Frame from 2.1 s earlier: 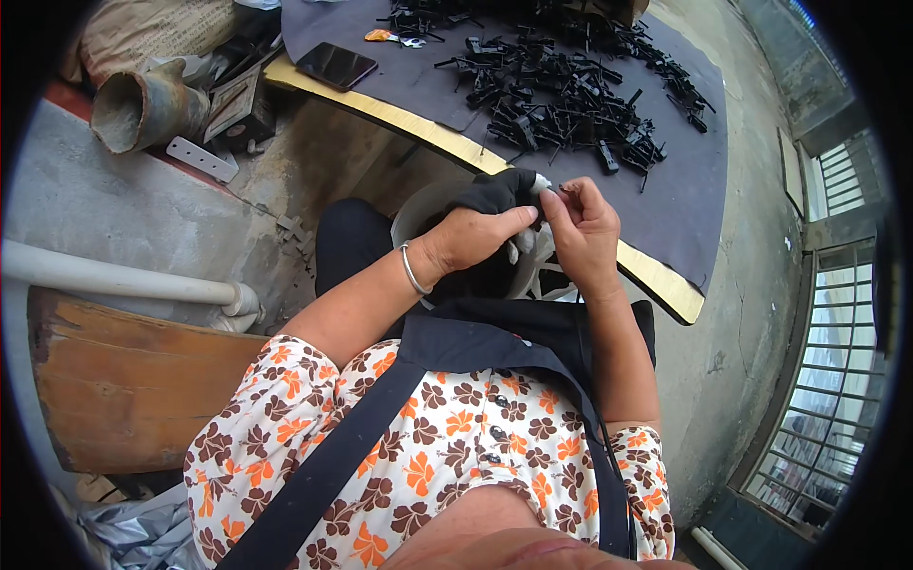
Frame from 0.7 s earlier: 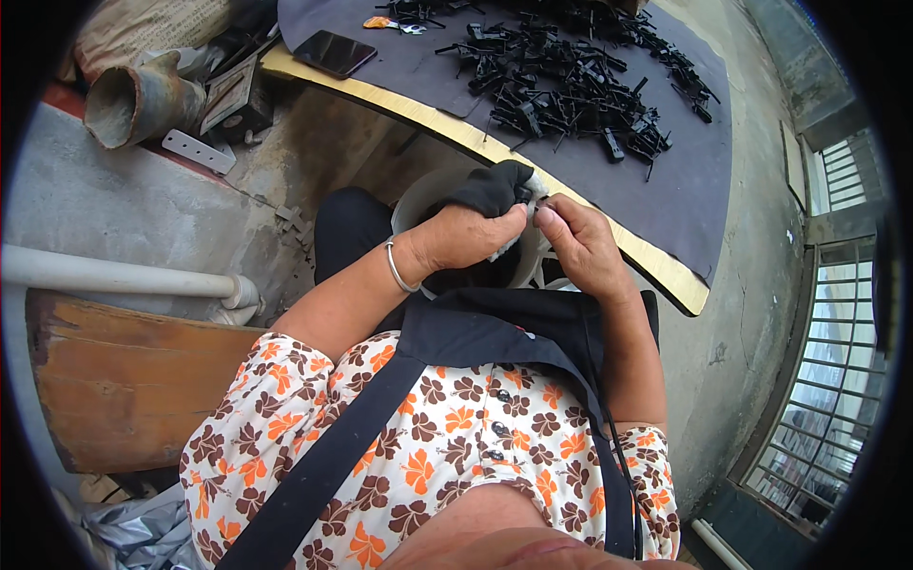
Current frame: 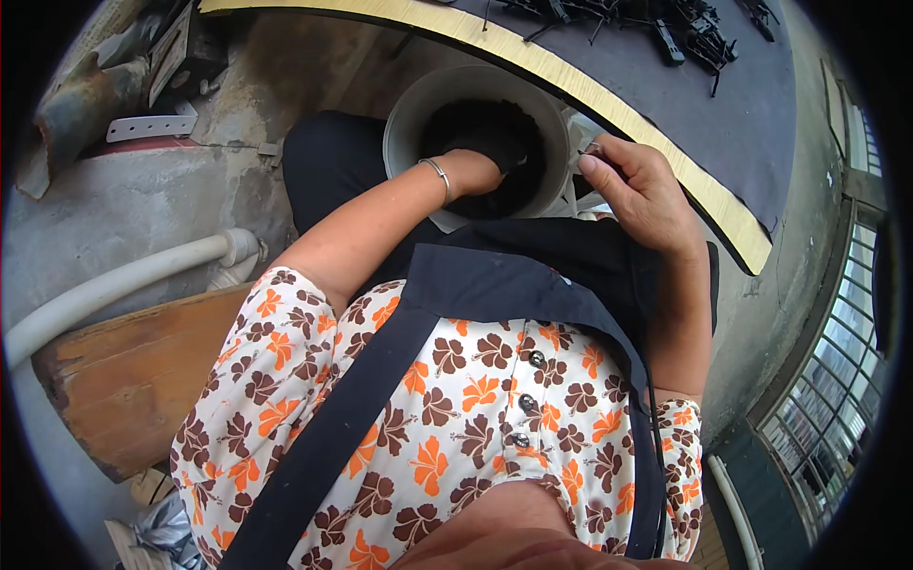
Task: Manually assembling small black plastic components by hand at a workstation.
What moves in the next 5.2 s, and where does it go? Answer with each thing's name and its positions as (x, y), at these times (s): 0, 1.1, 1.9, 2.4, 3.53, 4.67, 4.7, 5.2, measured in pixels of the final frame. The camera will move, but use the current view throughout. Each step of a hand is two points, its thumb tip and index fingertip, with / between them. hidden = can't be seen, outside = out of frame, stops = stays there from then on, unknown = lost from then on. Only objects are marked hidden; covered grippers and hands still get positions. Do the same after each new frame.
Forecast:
small thin metal tool: (586, 151) (557, 117) (563, 90) (567, 72) (525, 111) (586, 42) (587, 27) hidden
black plastic part: hidden hidden (534, 76) (533, 81) (482, 59) hidden hidden hidden
left hand: (512, 165)/(516, 147) (492, 117)/(527, 125) (521, 88)/(534, 82) (522, 100)/(537, 65) (487, 79)/(497, 43) (499, 113)/(499, 84) (500, 113)/(499, 82) (512, 69)/(528, 45)
right hand: (584, 160)/(597, 179) (544, 125)/(548, 97) (545, 91)/(548, 63) (536, 80)/(547, 64) (527, 113)/(523, 96) (559, 31)/(580, 31) (560, 23)/(582, 21) (593, 34)/(609, 12)

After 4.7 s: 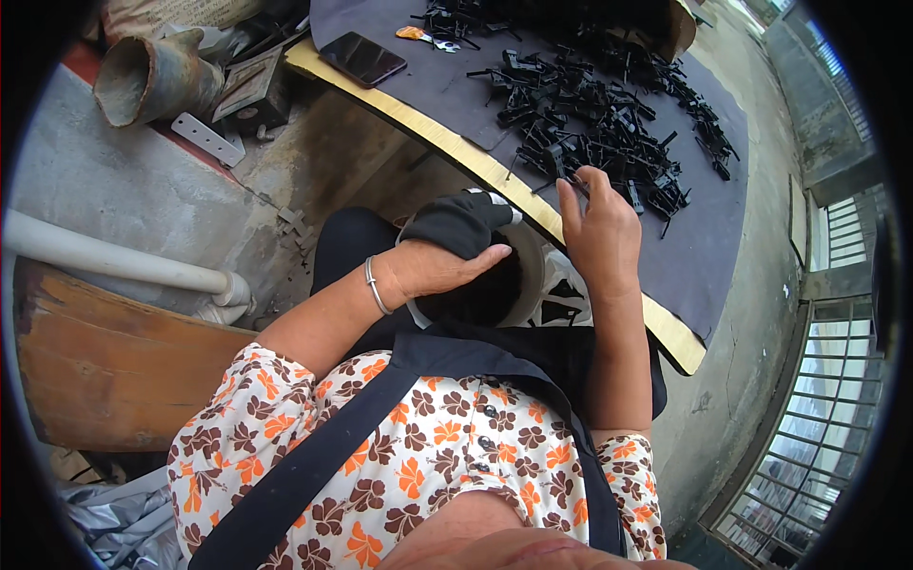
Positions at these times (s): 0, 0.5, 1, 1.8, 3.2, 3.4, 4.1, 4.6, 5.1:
small thin metal tool: (578, 185) hidden hidden (560, 214) (564, 231) (569, 228) (583, 220) (567, 247) (560, 233)
black plastic part: hidden (589, 178) (574, 189) (535, 218) (527, 227) hidden hidden hidden hidden
black plastic part: hidden hidden hidden (575, 195) (575, 195) (575, 195) (578, 197) (555, 225) (540, 239)
left hand: (503, 243)/(507, 219) (519, 211)/(533, 194) (566, 191)/(568, 167) (537, 234)/(546, 207) (524, 245)/(547, 223) (524, 243)/(542, 220) (534, 228)/(539, 203) (544, 236)/(551, 210) (540, 261)/(555, 219)
right hand: (560, 181)/(575, 180) (581, 190)/(596, 172) (566, 201)/(572, 184) (551, 219)/(557, 227) (545, 229)/(559, 233) (537, 236)/(545, 256) (586, 225)/(592, 222) (549, 244)/(557, 238) (538, 233)/(546, 220)

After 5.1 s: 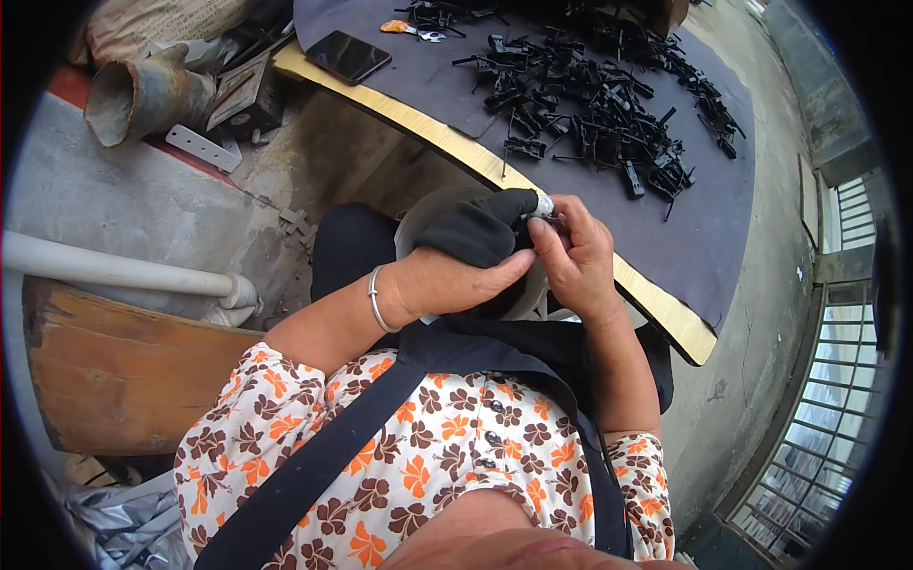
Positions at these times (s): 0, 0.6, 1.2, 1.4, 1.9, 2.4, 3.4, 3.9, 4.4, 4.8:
small thin metal tool: (553, 221) hidden hidden hidden (533, 230) (585, 222) (538, 221) hidden hidden hidden
black plastic part: (525, 228) (535, 213) (530, 209) (532, 207) (520, 181) (551, 187) (505, 217) (485, 209) (464, 201) (457, 204)
left hand: (533, 251)/(546, 206) (526, 224)/(540, 193) (519, 223)/(533, 192) (520, 223)/(534, 194) (498, 187)/(528, 174) (506, 208)/(536, 209) (508, 240)/(522, 223) (487, 243)/(497, 235) (471, 232)/(483, 212) (464, 234)/(470, 231)
right hand: (530, 221)/(538, 208) (542, 216)/(538, 238) (539, 211)/(526, 238) (538, 208)/(522, 235) (526, 233)/(525, 210) (545, 224)/(540, 223) (534, 226)/(541, 236) (493, 223)/(501, 243) (479, 213)/(492, 242) (466, 214)/(472, 238)

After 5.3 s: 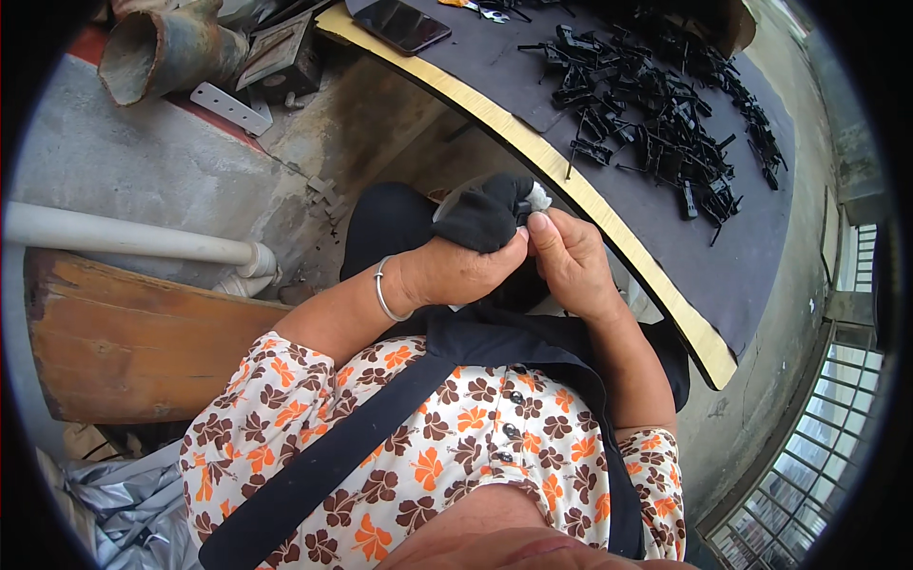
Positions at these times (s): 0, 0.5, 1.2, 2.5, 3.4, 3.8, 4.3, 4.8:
small thin metal tool: hidden (607, 185) hidden (548, 222) (591, 218) (592, 222) (592, 226) (592, 231)
black plastic part: (591, 151) (591, 151) (591, 151) (591, 151) (570, 198) (575, 206) (576, 199) (567, 200)
left hand: (521, 233)/(530, 225) (518, 233)/(542, 202) (540, 243)/(561, 222) (522, 232)/(544, 195) (567, 216)/(577, 188) (564, 218)/(585, 193) (575, 216)/(590, 181) (563, 216)/(579, 193)
right hand: (534, 215)/(532, 251) (589, 179)/(602, 200) (553, 237)/(557, 262) (548, 222)/(551, 221) (574, 219)/(586, 216) (581, 219)/(582, 234) (593, 210)/(573, 227) (592, 232)/(592, 229)

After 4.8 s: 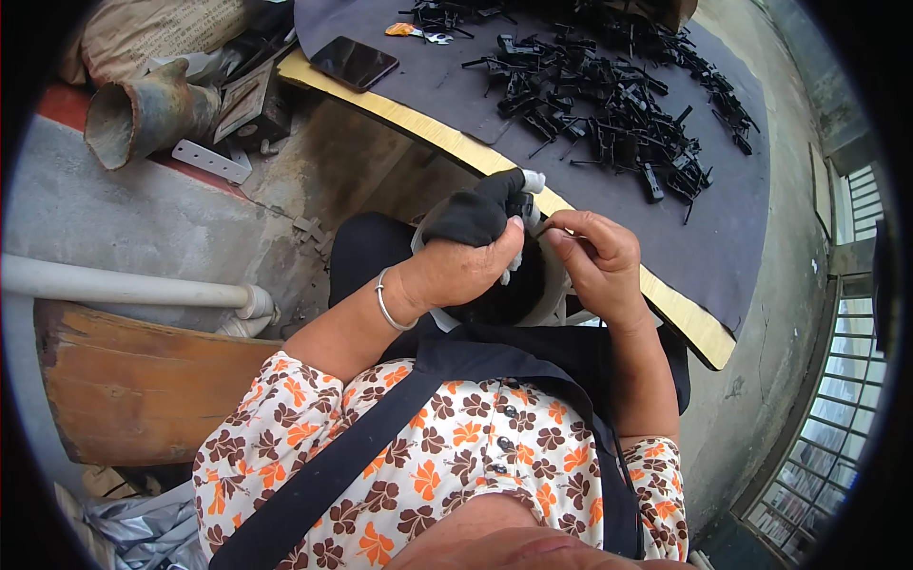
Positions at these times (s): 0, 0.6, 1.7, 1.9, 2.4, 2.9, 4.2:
black plastic part: (651, 182) (651, 182) (548, 225) (558, 217) (554, 215) hidden hidden
left hand: (517, 221)/(532, 196) (528, 236)/(543, 207) (541, 202)/(563, 212) (556, 214)/(569, 201) (556, 230)/(569, 203) (540, 232)/(561, 203) (538, 238)/(551, 219)
right hand: (551, 232)/(550, 228) (532, 228)/(528, 254) (589, 249)/(571, 211) (576, 253)/(576, 216) (570, 223)/(575, 239) (549, 223)/(550, 240) (545, 225)/(548, 244)

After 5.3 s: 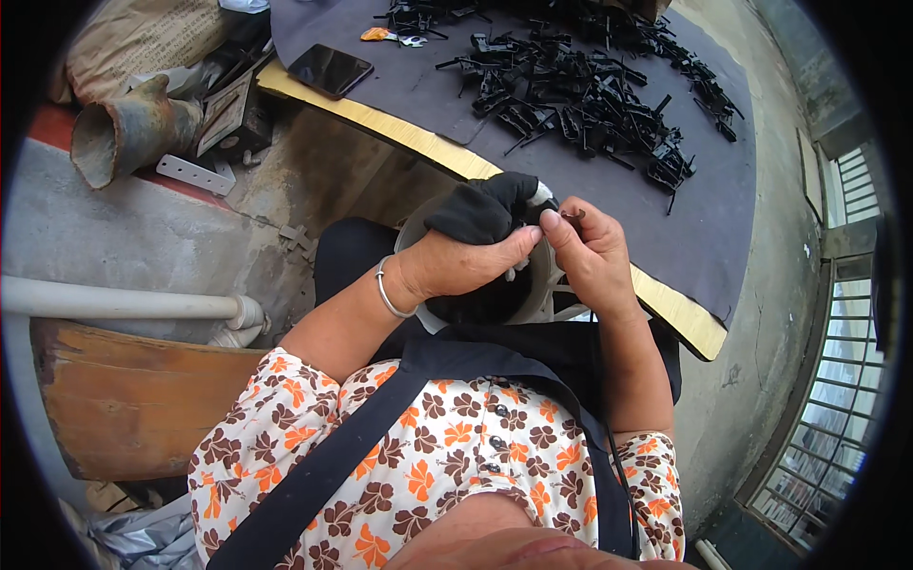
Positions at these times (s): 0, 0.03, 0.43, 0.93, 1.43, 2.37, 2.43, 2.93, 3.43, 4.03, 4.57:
small thin metal tool: (571, 215) (570, 216) (554, 221) (536, 226) (557, 217) hidden hidden hidden (590, 228) (575, 230) (561, 231)
black plastic part: (544, 208) (543, 208) (536, 202) (501, 179) (527, 215) hidden hidden hidden hidden hidden hidden
black plastic part: hidden hidden hidden hidden hidden (611, 133) (614, 134) (579, 198) (552, 203) (544, 210) (551, 223)
left hand: (533, 230)/(543, 209) (530, 229)/(540, 210) (526, 215)/(537, 190) (511, 199)/(516, 178) (523, 224)/(543, 208) (494, 257)/(503, 231) (503, 257)/(512, 229) (545, 218)/(558, 177) (543, 221)/(553, 198) (540, 226)/(544, 196) (550, 241)/(559, 206)
right hand: (542, 214)/(553, 237) (543, 214)/(553, 239) (533, 209)/(538, 231) (535, 237)/(534, 226) (546, 224)/(557, 227) (604, 138)/(614, 126) (611, 138)/(619, 130) (584, 202)/(583, 208) (569, 232)/(576, 220) (559, 227)/(566, 189) (565, 222)/(572, 237)

